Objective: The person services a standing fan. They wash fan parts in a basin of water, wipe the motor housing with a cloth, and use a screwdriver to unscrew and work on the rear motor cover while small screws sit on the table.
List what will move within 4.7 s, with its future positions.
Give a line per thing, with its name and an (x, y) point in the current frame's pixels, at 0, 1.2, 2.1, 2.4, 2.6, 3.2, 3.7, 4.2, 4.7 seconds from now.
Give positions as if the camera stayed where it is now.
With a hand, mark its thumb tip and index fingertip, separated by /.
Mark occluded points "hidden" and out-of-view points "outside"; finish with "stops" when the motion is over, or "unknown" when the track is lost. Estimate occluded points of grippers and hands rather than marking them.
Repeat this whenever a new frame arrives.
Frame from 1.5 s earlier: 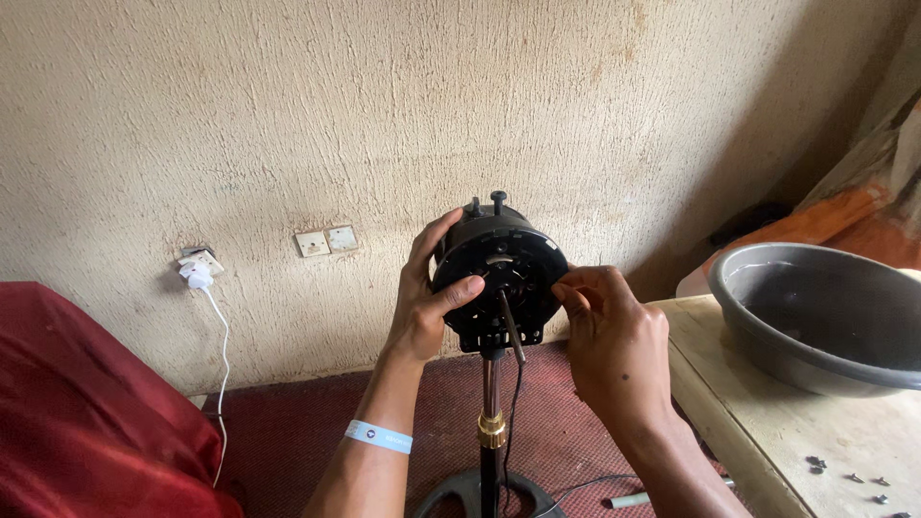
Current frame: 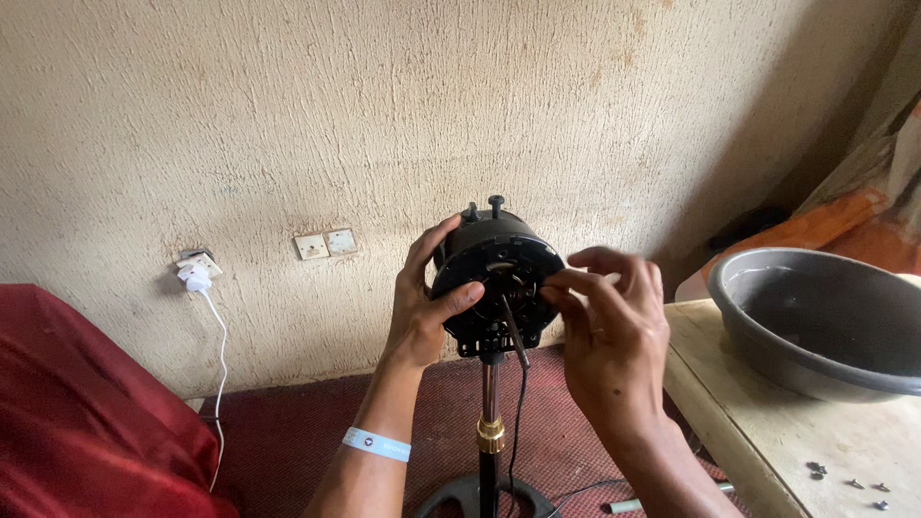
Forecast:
black fan motor housing: (497, 283) (502, 279) (511, 282) stops
small metal screw: (541, 286) (515, 269) (517, 267) hidden hidden hidden hidden hidden hidden
left hand: (481, 294)/(458, 219) (492, 293)/(468, 217) (502, 293)/(477, 221) (503, 296)/(476, 223) (503, 295)/(476, 224) (504, 294)/(479, 223) stops
right hand: (554, 292)/(553, 285) (520, 273)/(540, 258) (527, 270)/(537, 258) (527, 279)/(537, 265) (525, 278)/(534, 265) (523, 267)/(542, 228) (526, 270)/(542, 233) stops

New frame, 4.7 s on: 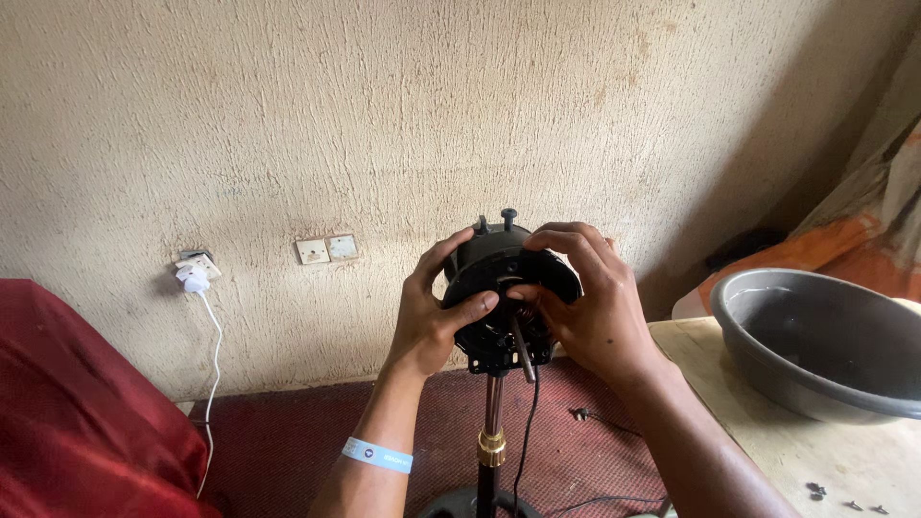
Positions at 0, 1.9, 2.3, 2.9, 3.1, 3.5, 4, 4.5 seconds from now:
red-handled screwdriver: hidden outside (906, 409) (623, 414) (619, 392) (614, 406) stops
black fan motor housing: (507, 294) (529, 321) stops
left hand: (498, 302)/(473, 235) (517, 334)/(505, 276) (512, 332)/(496, 264) (510, 328)/(485, 259) stops
right hand: (519, 288)/(533, 242) outside outside/(911, 414) (670, 486)/(660, 416) (676, 475)/(661, 420) (667, 489)/(648, 430) (660, 483)/(643, 428) (654, 480)/(640, 424)

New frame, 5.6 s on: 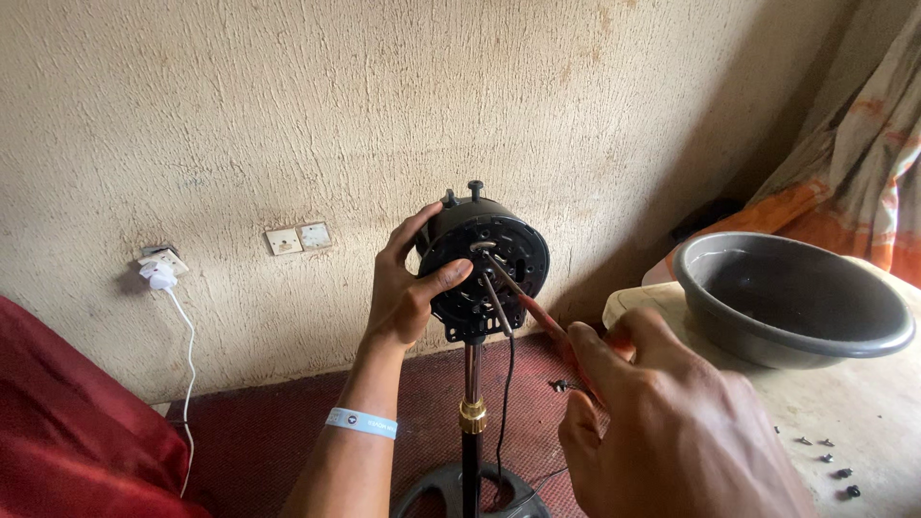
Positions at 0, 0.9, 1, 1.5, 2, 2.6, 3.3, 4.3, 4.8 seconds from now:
red-handled screwdriver: (555, 331) (551, 331) (550, 331) (545, 337) (543, 336) (538, 331) (542, 326) (512, 339) (542, 339)
black fan motor housing: (482, 266) (470, 271) (469, 270) (467, 270) (470, 270) (465, 265) stops
left hand: (468, 268)/(443, 208) (464, 283)/(433, 211) (463, 283)/(432, 210) (464, 279)/(433, 206) (440, 235)/(437, 197) (455, 287)/(445, 202) (449, 275)/(481, 191) (447, 280)/(478, 209) (448, 281)/(480, 206)
right hand: (576, 398)/(572, 335) (574, 381)/(572, 372) (574, 383)/(572, 373) (569, 391)/(568, 372) (569, 393)/(572, 361) (564, 388)/(560, 363) (562, 393)/(562, 350) (539, 365)/(549, 354) (577, 378)/(594, 359)

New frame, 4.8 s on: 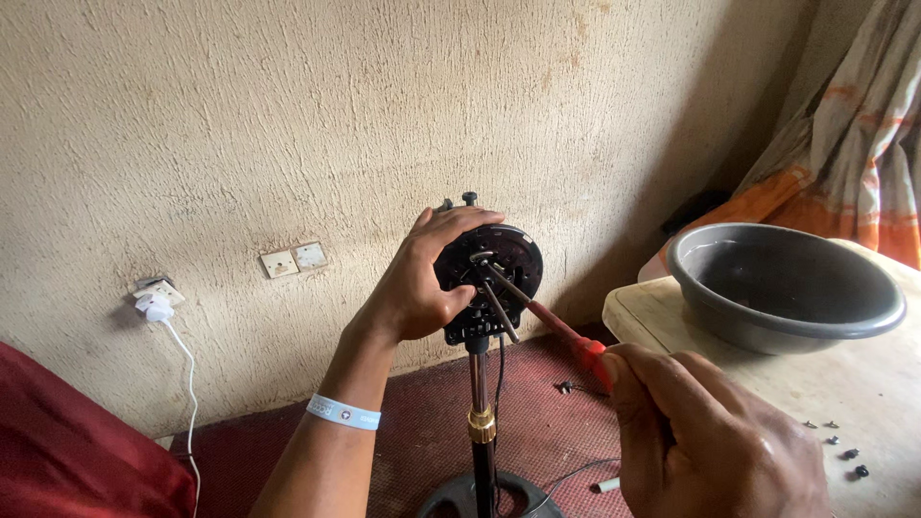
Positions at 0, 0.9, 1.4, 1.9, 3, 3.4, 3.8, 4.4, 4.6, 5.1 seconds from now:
red-handled screwdriver: (573, 338) (573, 345) (562, 343) (552, 346) (544, 340) (549, 330) (548, 339) (541, 332) (543, 324) (536, 329)
black fan motor housing: (484, 272) (480, 275) (475, 275) (468, 279) (459, 279) stops
left hand: (471, 291)/(498, 217) (461, 268)/(485, 200) (473, 271)/(491, 214) (455, 284)/(485, 223) (447, 281)/(477, 225) stops
right hand: (611, 371)/(624, 352) (597, 401)/(612, 351) (587, 404)/(604, 351) (576, 410)/(593, 363) (565, 387)/(584, 348) (568, 375)/(597, 331) (562, 386)/(585, 356) (551, 374)/(573, 335) (560, 370)/(581, 329) (543, 374)/(566, 322)

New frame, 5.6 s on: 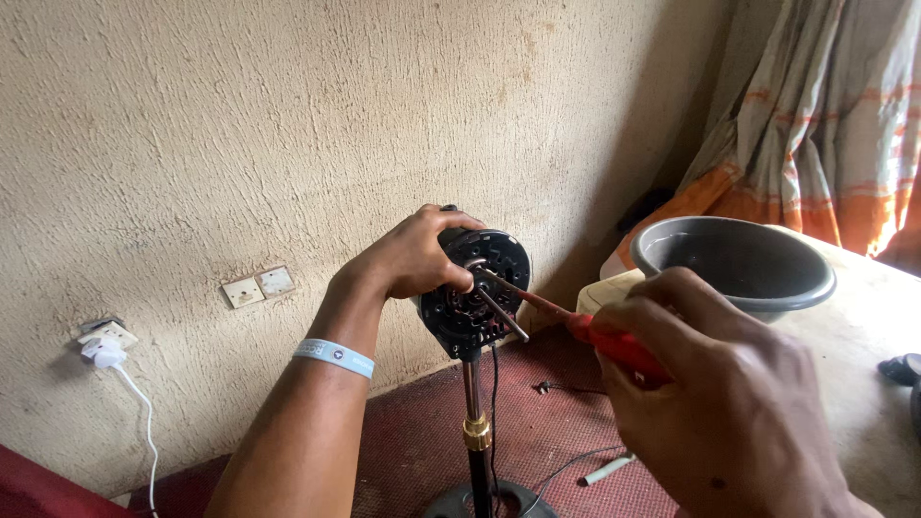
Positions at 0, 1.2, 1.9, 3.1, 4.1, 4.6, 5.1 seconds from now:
right hand: (595, 355)/(603, 317) (590, 359)/(604, 321) (584, 361)/(603, 323) (592, 347)/(591, 339) (583, 343)/(583, 326) (580, 338)/(578, 314) (597, 347)/(597, 317)

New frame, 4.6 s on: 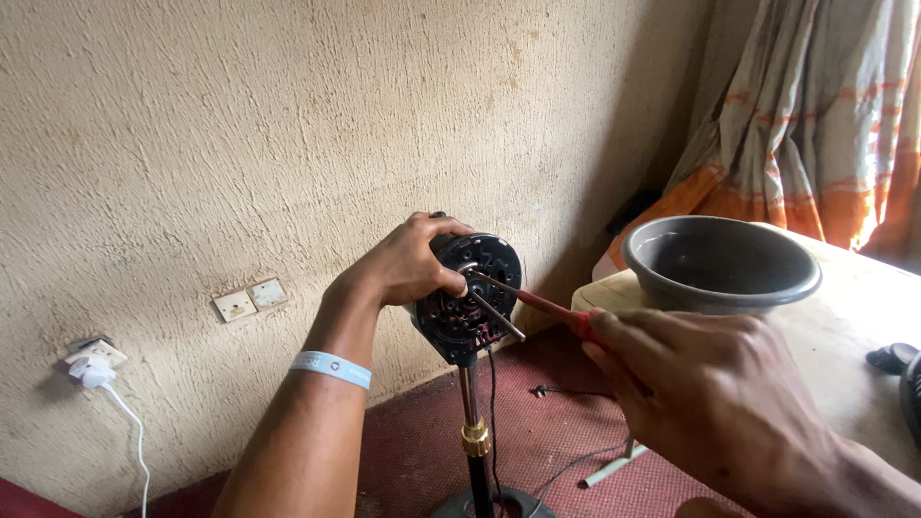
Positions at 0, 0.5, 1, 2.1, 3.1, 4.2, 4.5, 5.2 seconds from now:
red-handled screwdriver: (570, 318) (579, 310) (581, 320) (590, 315) (577, 199) (571, 172) (540, 187) (537, 182)
black fan motor housing: (465, 291) (465, 290) (467, 289) (474, 289) (518, 260) (511, 251) (501, 255) (511, 252)
left hand: (460, 293)/(472, 239) (457, 293)/(472, 236) (456, 290)/(470, 235) (467, 296)/(486, 234) (500, 250)/(505, 214) (456, 208)/(451, 211) (449, 233)/(438, 219) (473, 219)/(439, 210)
right hand: (593, 337)/(590, 314) (610, 346)/(608, 316) (619, 349)/(617, 313) (632, 325)/(622, 353) (558, 251)/(560, 241) (562, 211)/(552, 223) (542, 213)/(526, 229) (542, 203)/(530, 239)

